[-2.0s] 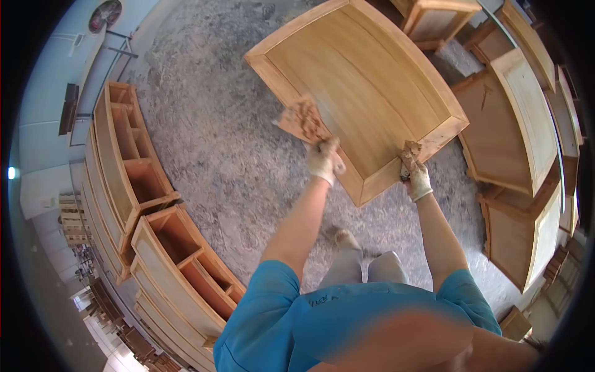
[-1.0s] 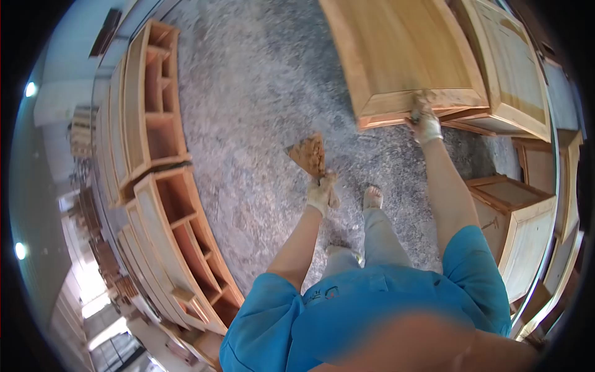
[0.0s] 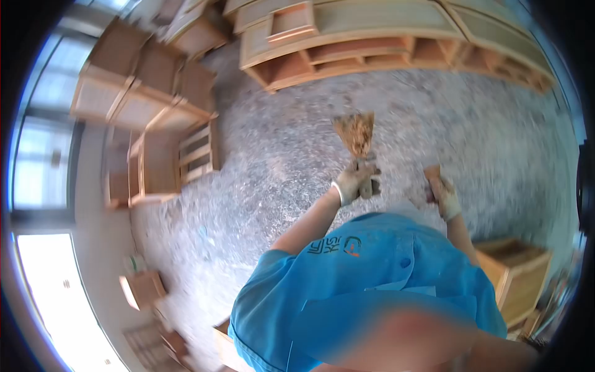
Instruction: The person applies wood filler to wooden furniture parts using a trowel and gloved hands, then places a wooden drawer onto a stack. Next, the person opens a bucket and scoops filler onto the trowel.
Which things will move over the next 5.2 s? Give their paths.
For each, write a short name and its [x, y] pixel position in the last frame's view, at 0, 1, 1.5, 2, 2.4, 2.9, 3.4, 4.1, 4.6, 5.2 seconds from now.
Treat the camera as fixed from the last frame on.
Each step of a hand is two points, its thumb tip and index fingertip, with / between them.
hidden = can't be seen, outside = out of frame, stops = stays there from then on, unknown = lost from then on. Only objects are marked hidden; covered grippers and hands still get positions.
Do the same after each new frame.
wide triangular trowel: [356, 135] [208, 197] [200, 117] [214, 93] [210, 97] [198, 174] [167, 245] [161, 288] [123, 267] [110, 257]
small putty scraper: [432, 175] [228, 149] [210, 114] [223, 91] [218, 93] hidden hidden hidden hidden hidden
wooden drawer: [292, 21] [292, 21] [292, 21] [297, 25] [286, 20] [221, 87] [175, 157] [156, 201] [145, 217] [125, 218]
left hand: [373, 167]/[372, 159] [223, 199]/[224, 199] [213, 121]/[213, 120] [223, 93]/[223, 93] [219, 95]/[219, 95] [207, 163]/[207, 166] [173, 232]/[172, 234] [162, 279]/[164, 281] [125, 264]/[126, 265] [112, 257]/[112, 257]
right hand: [435, 178]/[429, 181] [229, 147]/[231, 153] [220, 106]/[224, 113] [299, 35]/[300, 30] [288, 23]/[290, 21] [207, 69]/[208, 72] [154, 153]/[160, 152] [142, 203]/[146, 202] [135, 217]/[138, 217] [118, 220]/[122, 220]

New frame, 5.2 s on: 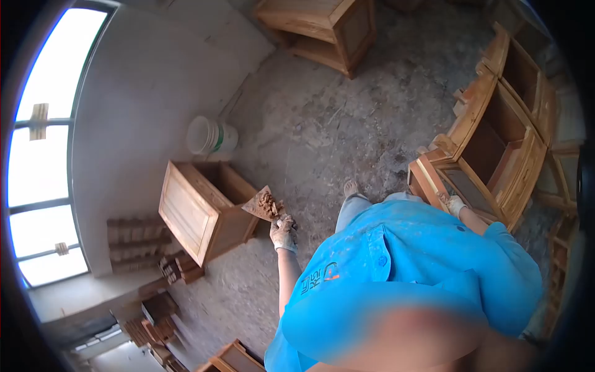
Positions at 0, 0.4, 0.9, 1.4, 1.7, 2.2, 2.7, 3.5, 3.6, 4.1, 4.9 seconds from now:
wide triangular trowel: [265, 206] [306, 14] outside outside outside hidden hidden hidden hidden hidden hidden
wooden drawer: [430, 181] [434, 99] [447, 30] outside hidden hidden hidden hidden hidden hidden hidden
left hand: [287, 220]/[284, 217] [316, 36]/[316, 32] outside outside outside outside unknown
right hand: [442, 193]/[441, 197] [441, 148]/[435, 162] [441, 84]/[440, 98] [478, 10]/[476, 16] unknown

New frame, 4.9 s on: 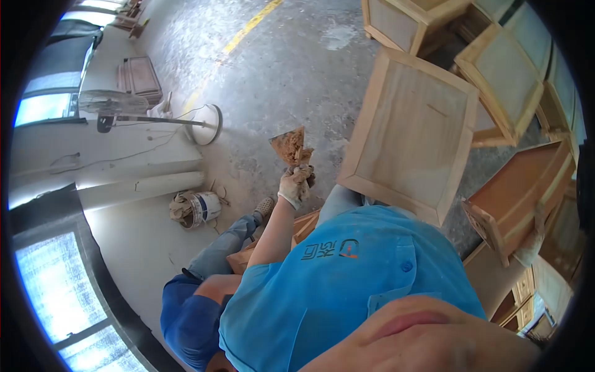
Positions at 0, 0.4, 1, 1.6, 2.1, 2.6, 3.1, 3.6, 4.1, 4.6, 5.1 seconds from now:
wide triangular trowel: [290, 148] [272, 107] [220, 62] [199, 28] outside outside outside outside outside outside outside
small putty scraper: [306, 156] [283, 115] [227, 67] [206, 28] outside outside outside outside outside outside outside
wooden drawer: [519, 200] [480, 119] [322, 11] outside outside outside outside outside outside outside outside
left hand: [306, 170]/[304, 167] [282, 128]/[283, 126] [227, 72]/[228, 72] [206, 32]/[206, 32] outside outside outside outside outside outside outside
right hand: [539, 210]/[536, 201] [521, 144]/[513, 133] outside outside outside outside outside outside outside outside outside

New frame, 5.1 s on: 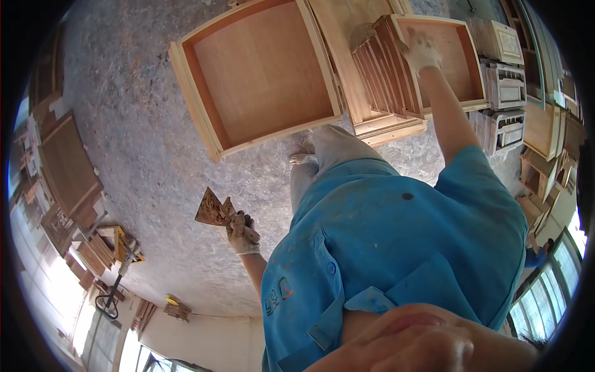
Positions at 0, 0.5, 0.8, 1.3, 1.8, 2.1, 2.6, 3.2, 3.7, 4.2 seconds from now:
wide triangular trowel: [212, 210] [202, 211] [191, 212] [138, 235] [73, 171] [43, 164] hidden hidden hidden hidden
small putty scraper: [228, 208] [218, 210] [207, 212] [148, 236] [81, 179] [42, 136] hidden hidden hidden hidden
left hand: [240, 219]/[234, 215] [230, 223]/[224, 219] [220, 224]/[216, 220] [162, 248]/[158, 242] [87, 189]/[85, 186] [48, 169]/[49, 168] unknown
right hand: [399, 41]/[410, 30] [374, 32]/[374, 25] [363, 18]/[363, 16] [134, 206]/[128, 198] [79, 178]/[84, 182] [42, 138]/[46, 140] unknown

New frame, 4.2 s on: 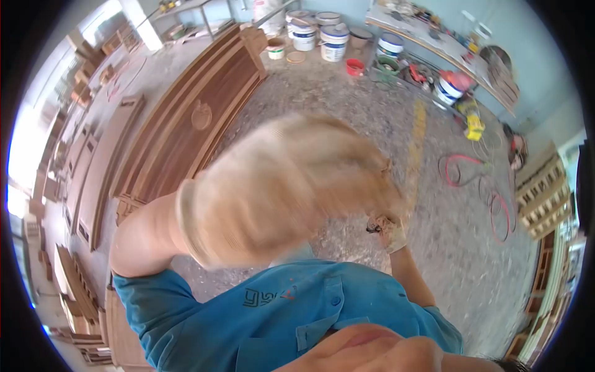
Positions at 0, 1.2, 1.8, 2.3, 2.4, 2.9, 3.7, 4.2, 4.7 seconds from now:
wide triangular trowel: hidden [323, 5] outside [282, 2] [278, 5] [271, 12] [282, 13] [285, 14] [287, 14]
small putty scraper: [377, 224] [332, 13] outside [313, 10] [311, 15] [310, 31] [312, 12] [313, 20] [307, 20]
long wooden stick: [270, 16] [270, 16] [270, 16] [299, 2] [298, 7] [298, 23] [304, 10] [311, 6] [311, 6]
left hand: [329, 213]/[372, 189] outside [317, 2]/[319, 4] [283, 3]/[284, 4] [280, 6]/[281, 7] [276, 10]/[277, 11] [286, 10]/[287, 11] stops
right hand: [379, 218]/[377, 215] [332, 14]/[329, 14] outside/[316, 0] [313, 9]/[314, 12] [311, 15]/[312, 17] [311, 29]/[313, 31] [310, 11]/[313, 12] [312, 20]/[313, 22] [308, 19]/[310, 20]

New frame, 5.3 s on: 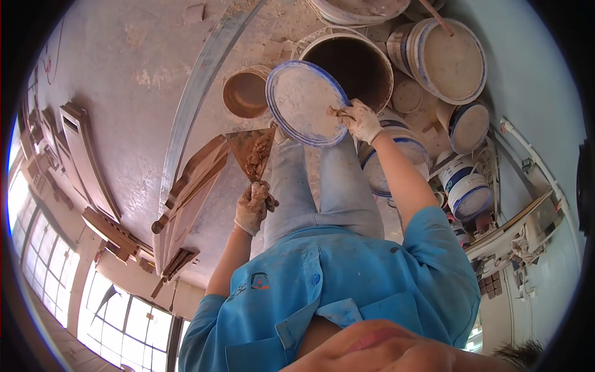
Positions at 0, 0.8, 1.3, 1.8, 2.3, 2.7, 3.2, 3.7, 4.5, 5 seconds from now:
wide triangular trowel: [252, 153] [264, 143] [320, 100] [334, 110] [344, 103] [349, 102] [336, 109] [336, 95] [335, 137] [359, 104]
small putty scraper: [337, 113] [439, 95] [318, 143] [340, 118] [336, 129] [342, 113] [358, 105] [354, 98] [348, 98] [365, 95]
blue-rimmed bucket lid: [308, 103] [457, 73] [447, 84] stops
left hand: [263, 188]/[269, 188] [273, 177]/[273, 177] [307, 137]/[308, 131] [322, 147]/[317, 139] [328, 144]/[327, 129] [329, 147]/[328, 128] [326, 139]/[323, 130] [322, 124]/[320, 120] [312, 149]/[320, 143] [332, 132]/[335, 118]
right hand: [343, 119]/[340, 118] [428, 98]/[426, 93] [331, 143]/[322, 144] [340, 117]/[332, 115] [347, 132]/[339, 130] [351, 119]/[343, 116] [363, 110]/[353, 108] [359, 106]/[353, 104] [362, 107]/[354, 107] [358, 104]/[360, 98]

